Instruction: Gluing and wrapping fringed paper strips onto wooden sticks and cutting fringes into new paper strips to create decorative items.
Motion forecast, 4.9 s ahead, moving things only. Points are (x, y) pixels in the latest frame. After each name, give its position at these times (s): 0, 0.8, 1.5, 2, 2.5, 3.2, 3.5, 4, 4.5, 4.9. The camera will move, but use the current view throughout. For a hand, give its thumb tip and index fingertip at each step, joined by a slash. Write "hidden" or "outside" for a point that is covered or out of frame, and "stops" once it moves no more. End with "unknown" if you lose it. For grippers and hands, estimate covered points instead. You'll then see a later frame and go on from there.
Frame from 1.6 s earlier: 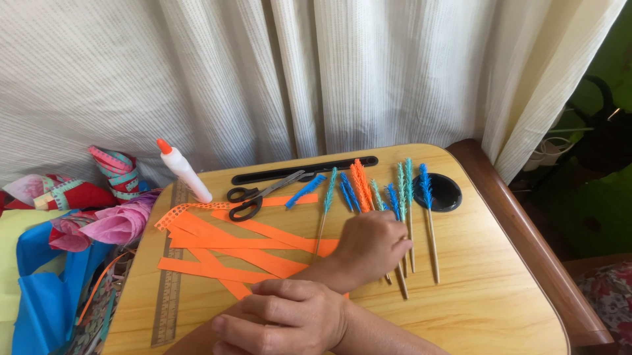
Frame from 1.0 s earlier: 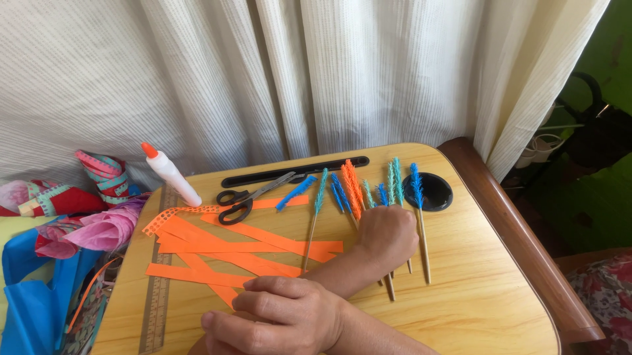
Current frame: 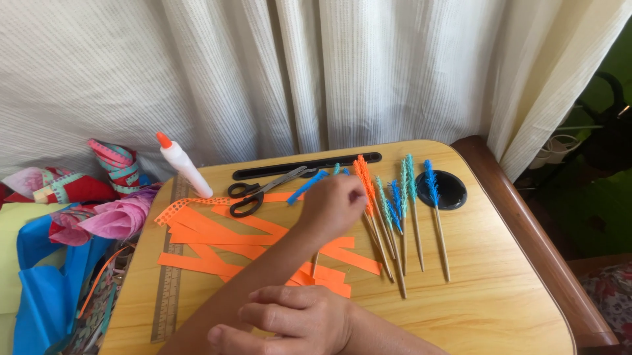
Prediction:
teal fringed stick: (316, 258) (338, 209) (438, 196) stops
light teal fringed stick: (404, 205) (404, 205) (404, 205) (404, 205) (404, 205) (404, 205) (409, 200) (410, 197) (402, 176) (408, 208)
short blue fringed paper roll: (396, 200) (396, 200) (396, 200) (396, 200) (396, 200) (396, 200) (396, 200) (392, 193) (389, 188) (364, 181)
left hand: (357, 198)/(361, 204) (320, 218)/(314, 213) (403, 187)/(390, 196) (388, 187)/(399, 186) (378, 209)/(386, 215) (389, 181)/(392, 190) (400, 209)/(410, 211) (395, 228)/(399, 221) (412, 214)/(404, 226) (397, 191)/(400, 192)
right hand: (239, 335)/(216, 337) (261, 343)/(216, 339) (266, 320)/(242, 320) (251, 323)/(212, 330) (242, 323)/(212, 328) (240, 319)/(219, 321) (240, 321)/(221, 322) (247, 327)/(220, 323) (245, 323)/(221, 324) (242, 328)/(223, 324)

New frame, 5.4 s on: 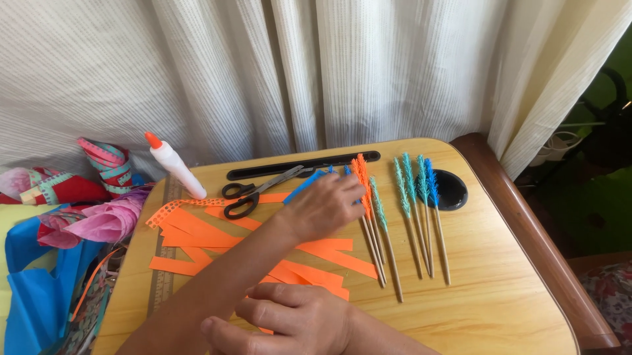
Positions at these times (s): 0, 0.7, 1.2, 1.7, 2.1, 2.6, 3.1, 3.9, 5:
blue fringed stick: (348, 172) (361, 217) (427, 203) (454, 200) stops
mint green fringed stick: (384, 225) (384, 225) (384, 225) (384, 225) (384, 225) (384, 225) (408, 218) (416, 190) (416, 190)
orange fringed stick: (367, 192) (367, 192) (367, 192) (367, 192) (367, 192) (367, 192) (367, 192) (367, 192) (380, 175)
left hand: (351, 204)/(347, 213) (363, 217)/(358, 233) (424, 213)/(423, 220) (458, 204)/(446, 220) (394, 160)/(394, 164) (394, 247)/(399, 249) (404, 269)/(395, 288) (363, 213)/(368, 225) (392, 214)/(383, 227)
right hand: (229, 339)/(213, 328) (230, 328)/(212, 319) (244, 316)/(208, 316) (262, 311)/(245, 317) (249, 323)/(208, 314) (273, 295)/(216, 301) (266, 299)/(223, 300) (267, 312)/(227, 314) (272, 294)/(227, 294)

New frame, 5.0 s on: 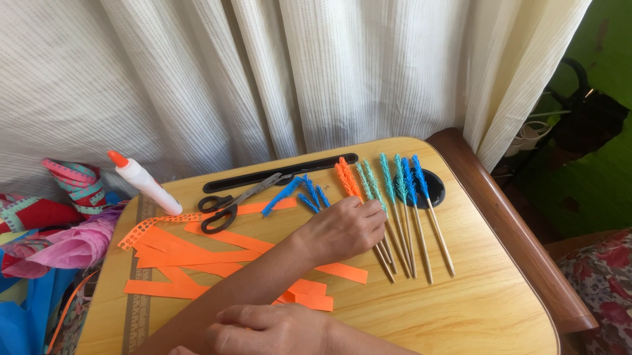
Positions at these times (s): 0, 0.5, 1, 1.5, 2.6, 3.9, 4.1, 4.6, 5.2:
orange fringed stick: (351, 182) (366, 201) (371, 202) (362, 198) stops
orange fringed stick: (344, 184) (360, 198) (366, 200) (360, 201) (354, 196) stops
black-handled scissors: (235, 202) (235, 202) (235, 202) (235, 202) (235, 202) (235, 202) (235, 202) (177, 224) (197, 211)
left hand: (371, 218)/(363, 232) (375, 228)/(362, 246) (379, 231)/(363, 243) (367, 223)/(354, 240) (362, 216)/(354, 234) (333, 217)/(359, 204) (255, 209)/(266, 197) (215, 229)/(215, 219) (229, 224)/(227, 213)
right hand: (249, 314)/(199, 320) (277, 238)/(250, 230) (335, 190)/(326, 192) (313, 205)/(303, 199) (218, 339)/(179, 346) (222, 351)/(199, 346) (260, 266)/(277, 252) (270, 232)/(270, 225) (266, 255)/(261, 233)

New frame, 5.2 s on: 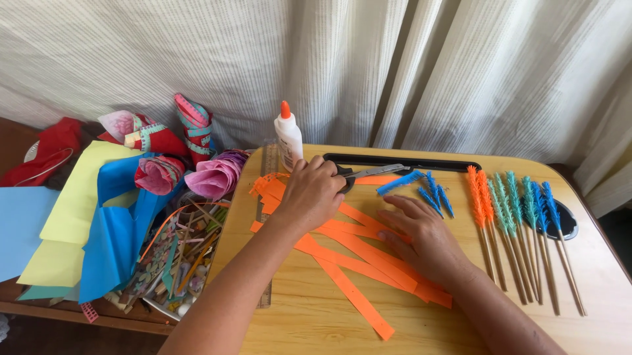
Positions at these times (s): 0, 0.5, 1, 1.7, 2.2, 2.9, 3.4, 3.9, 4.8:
blue fringed paper strip: (400, 182) (400, 182) (424, 187) stops
orange paper strip: (370, 223) (370, 223) (370, 223) (385, 239) (442, 227) (439, 202) (419, 224) (477, 207) (461, 231)
orange paper strip: hidden hidden hidden (418, 235) (368, 253) (389, 261) (401, 299) (377, 264) (371, 252)
left hand: (341, 196)/(340, 185) (382, 199)/(380, 190) (412, 198)/(412, 195) (365, 240)/(371, 234) (396, 215)/(389, 218) (335, 192)/(335, 193) (367, 210)/(367, 207) (393, 236)/(374, 194) (383, 209)/(381, 211)
right hand: (379, 235)/(376, 213) (436, 196)/(454, 176) (451, 190)/(464, 182) (359, 282)/(363, 271) (365, 247)/(372, 207) (417, 206)/(393, 252) (378, 239)/(389, 246) (478, 185)/(456, 185) (396, 213)/(397, 208)

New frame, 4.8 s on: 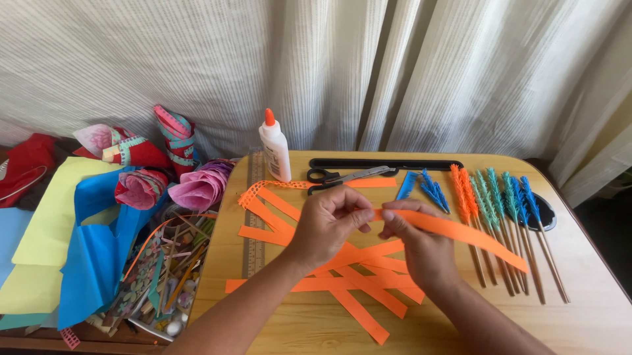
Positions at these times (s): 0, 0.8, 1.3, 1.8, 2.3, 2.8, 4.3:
black-handled scissors: (344, 178) (344, 178) (344, 178) (345, 188) (341, 196) (387, 191) (370, 206)
orange paper strip: (449, 229) (449, 201) (436, 213) (435, 218) (431, 299) (455, 237) (482, 237)
left hand: (372, 212)/(370, 214) (368, 209)/(362, 210) (371, 210)/(370, 212) (338, 195)/(328, 189) (327, 209)/(325, 197) (365, 211)/(361, 195) (381, 235)/(373, 214)
right hand: (386, 215)/(386, 210) (377, 217)/(363, 220) (392, 206)/(389, 202) (372, 216)/(369, 209) (375, 228)/(366, 223) (412, 204)/(414, 209) (430, 200)/(430, 203)

